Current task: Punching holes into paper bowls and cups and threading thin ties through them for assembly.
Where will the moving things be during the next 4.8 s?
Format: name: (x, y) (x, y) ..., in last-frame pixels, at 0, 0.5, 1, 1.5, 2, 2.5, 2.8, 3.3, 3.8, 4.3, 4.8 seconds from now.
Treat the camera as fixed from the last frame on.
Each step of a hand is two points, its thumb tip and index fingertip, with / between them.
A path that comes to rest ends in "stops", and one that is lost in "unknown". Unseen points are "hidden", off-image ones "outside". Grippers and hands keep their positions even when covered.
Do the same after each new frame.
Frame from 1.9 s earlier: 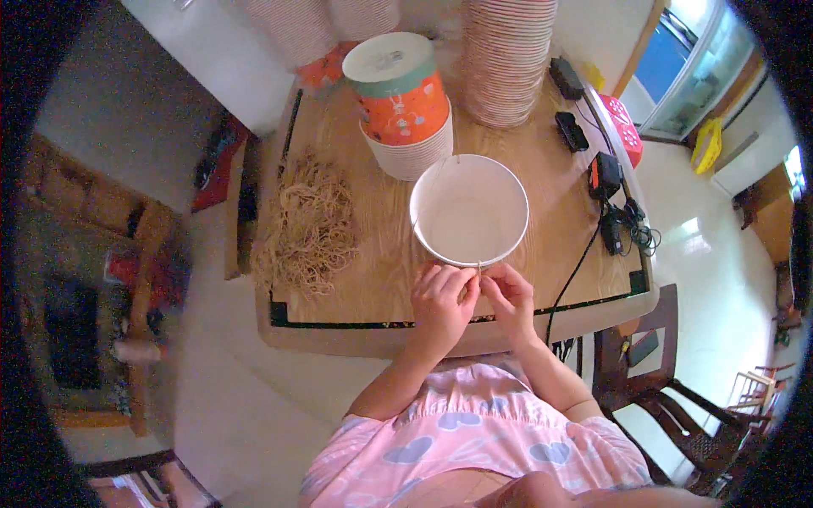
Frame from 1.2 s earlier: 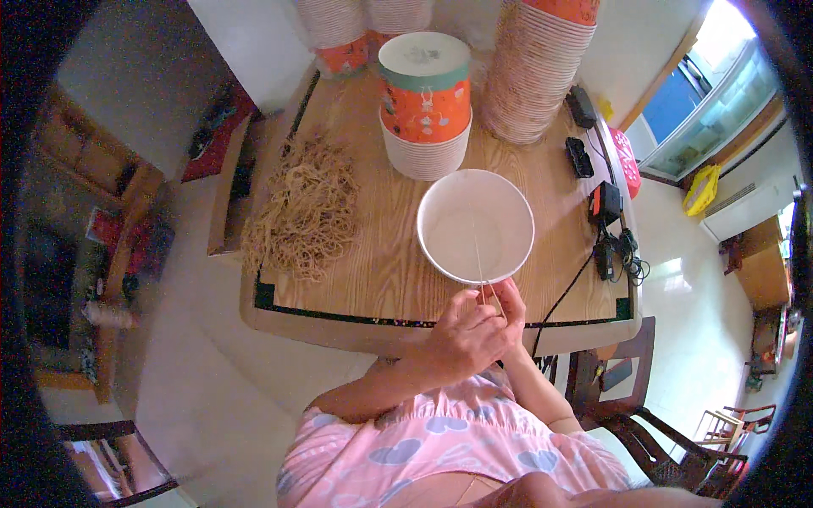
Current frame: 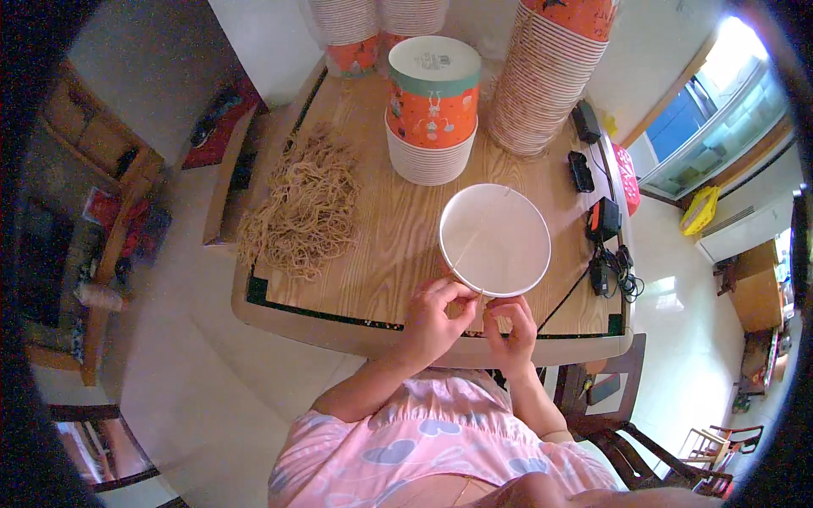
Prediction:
orange patterned paper bowl: (494, 240) (492, 240) (477, 237) (442, 252) (423, 280) (460, 291) (486, 300) (475, 332) (475, 324) (475, 336) (473, 347)
thin twine tie: (480, 295) (476, 298) (474, 300) (510, 256) (483, 221) (497, 203) (495, 204) (479, 254) (486, 264) (485, 271) (469, 283)
left hand: (472, 302)/(471, 294) (468, 306)/(468, 303) (470, 307)/(468, 299) (497, 280)/(502, 272) (463, 213)/(475, 203) (482, 225)/(485, 217) (477, 226)/(478, 211) (476, 243)/(477, 239) (455, 252)/(477, 254) (473, 262)/(484, 254) (467, 261)/(460, 261)
right hand: (486, 318)/(490, 314) (487, 313)/(491, 312) (493, 310)/(492, 308) (520, 254)/(519, 249) (496, 226)/(496, 223) (517, 172)/(518, 167) (508, 170)/(510, 162) (492, 247)/(493, 243) (499, 272)/(503, 266) (499, 263)/(502, 257) (498, 254)/(498, 249)

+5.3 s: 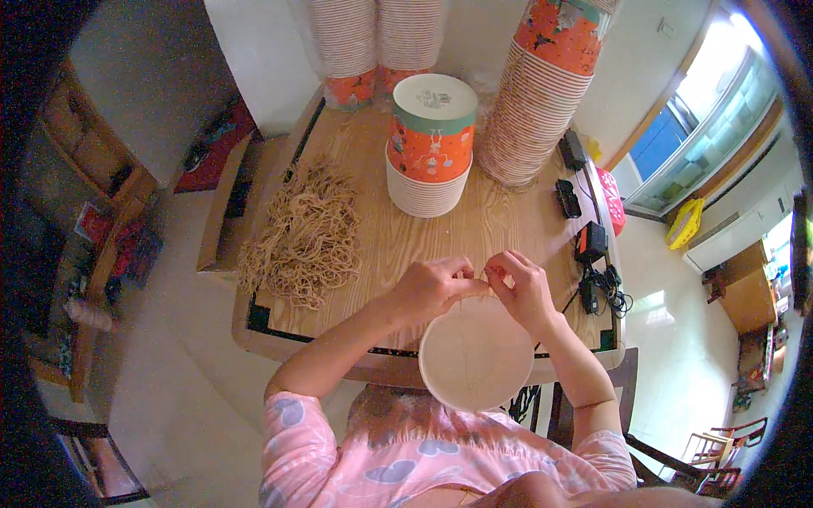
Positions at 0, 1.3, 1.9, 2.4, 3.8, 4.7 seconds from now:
thin twine tie: (471, 297) (467, 288) (470, 285) (465, 284) stops
left hand: (468, 292)/(483, 287) (470, 274)/(474, 279) (470, 277)/(471, 276) (466, 271)/(469, 272) (461, 277)/(463, 272) (457, 270)/(455, 269)
right hand: (492, 274)/(492, 270) (482, 288)/(482, 278) (483, 279)/(482, 272) (479, 275)/(481, 272) (475, 274)/(474, 266) (469, 279)/(468, 274)

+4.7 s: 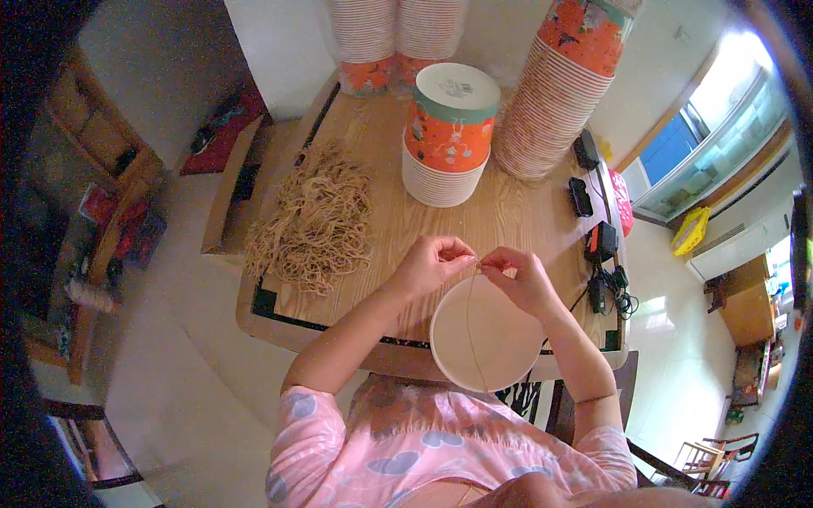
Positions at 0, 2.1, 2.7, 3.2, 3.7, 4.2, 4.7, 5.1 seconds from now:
orange patterned paper bowl: (486, 333) (488, 333) (486, 332) (488, 332) (486, 330) (485, 332) (486, 330) (488, 354)
thin twine tie: (474, 277) (473, 278) (474, 276) (475, 276) (473, 274) (474, 274) (479, 272) (495, 298)
left hand: (473, 261)/(471, 260) (476, 269)/(474, 265) (471, 264)/(469, 264) (477, 263)/(475, 265) (468, 260)/(471, 265) (477, 267)/(474, 268) (464, 265)/(461, 265) (490, 300)/(486, 296)
right hand: (484, 271)/(483, 265) (485, 271)/(486, 267) (492, 267)/(493, 264) (488, 267)/(489, 265) (491, 266)/(491, 264) (487, 265)/(488, 260) (494, 268)/(494, 270) (502, 300)/(503, 299)

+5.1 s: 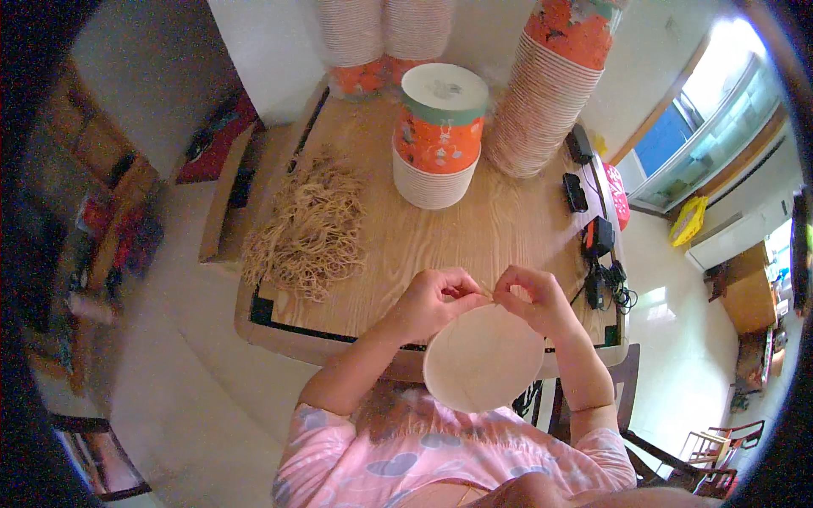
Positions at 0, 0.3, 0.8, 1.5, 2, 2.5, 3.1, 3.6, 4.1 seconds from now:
thin twine tie: (489, 298) (494, 342) (492, 364) (495, 358) (501, 356) (497, 363) (499, 357) (494, 352) (491, 339)
left hand: (483, 302)/(479, 298) (480, 333)/(476, 330) (481, 357)/(481, 352) (484, 352)/(486, 345) (487, 357)/(490, 345) (483, 362)/(480, 352) (483, 357)/(483, 344) (475, 339)/(475, 332) (470, 322)/(470, 317)
right hand: (496, 301)/(497, 299) (509, 329)/(508, 324) (505, 381)/(506, 362) (508, 376)/(504, 356) (510, 370)/(510, 361) (509, 366)/(512, 359) (506, 368)/(508, 355) (505, 364)/(503, 349) (507, 356)/(508, 343)

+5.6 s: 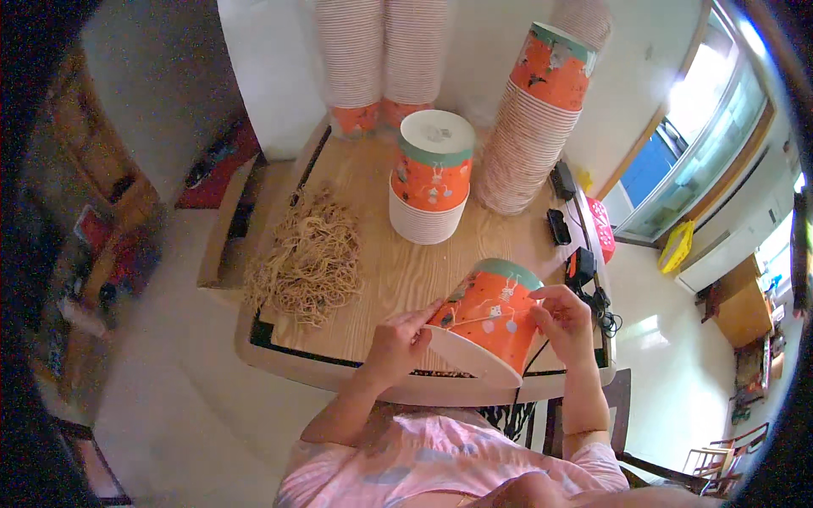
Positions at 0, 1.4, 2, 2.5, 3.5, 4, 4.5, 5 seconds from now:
orange patterned paper bowl: (486, 323) (560, 40) (556, 56) (555, 57) (549, 46) stops
left hand: (425, 330)/(433, 303) (473, 295)/(472, 284) (473, 296)/(473, 288) (471, 297)/(472, 287) (473, 310)/(472, 300) (474, 316)/(473, 306) (475, 318)/(475, 308) unknown
right hand: (533, 313)/(530, 303) (605, 38)/(600, 21) (596, 55)/(590, 35) (597, 55)/(589, 36) (536, 85)/(526, 78) (525, 74)/(515, 65) (527, 85)/(523, 77) (529, 84)/(521, 75)

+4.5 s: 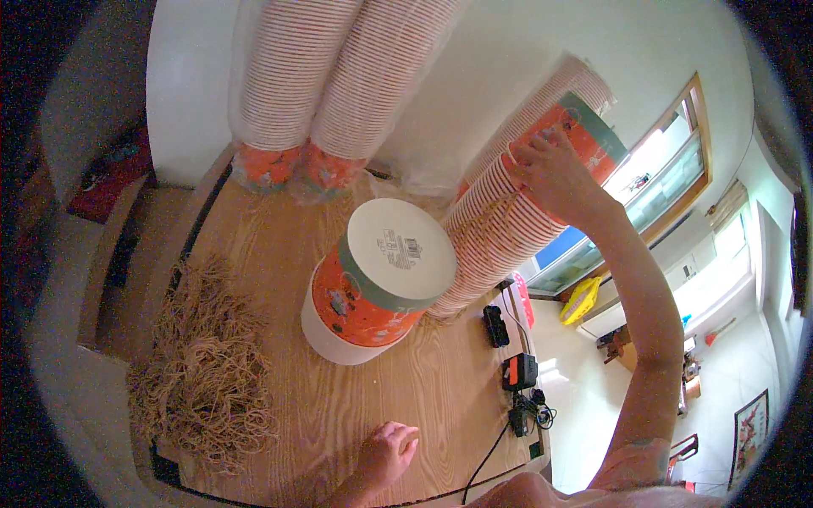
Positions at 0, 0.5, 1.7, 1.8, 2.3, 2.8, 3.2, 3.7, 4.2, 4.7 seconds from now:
orange patterned paper bowl: (572, 147) (572, 147) (571, 144) (576, 144) (578, 143) (577, 142) (577, 142) (564, 154) (558, 156) (564, 152)
right hand: (524, 183)/(519, 170) (526, 183)/(516, 166) (532, 175)/(525, 161) (531, 178)/(522, 162) (538, 175)/(522, 159) (535, 173)/(525, 160) (527, 178)/(516, 161) (598, 113)/(603, 97) (591, 131)/(593, 112) (542, 193)/(551, 174)

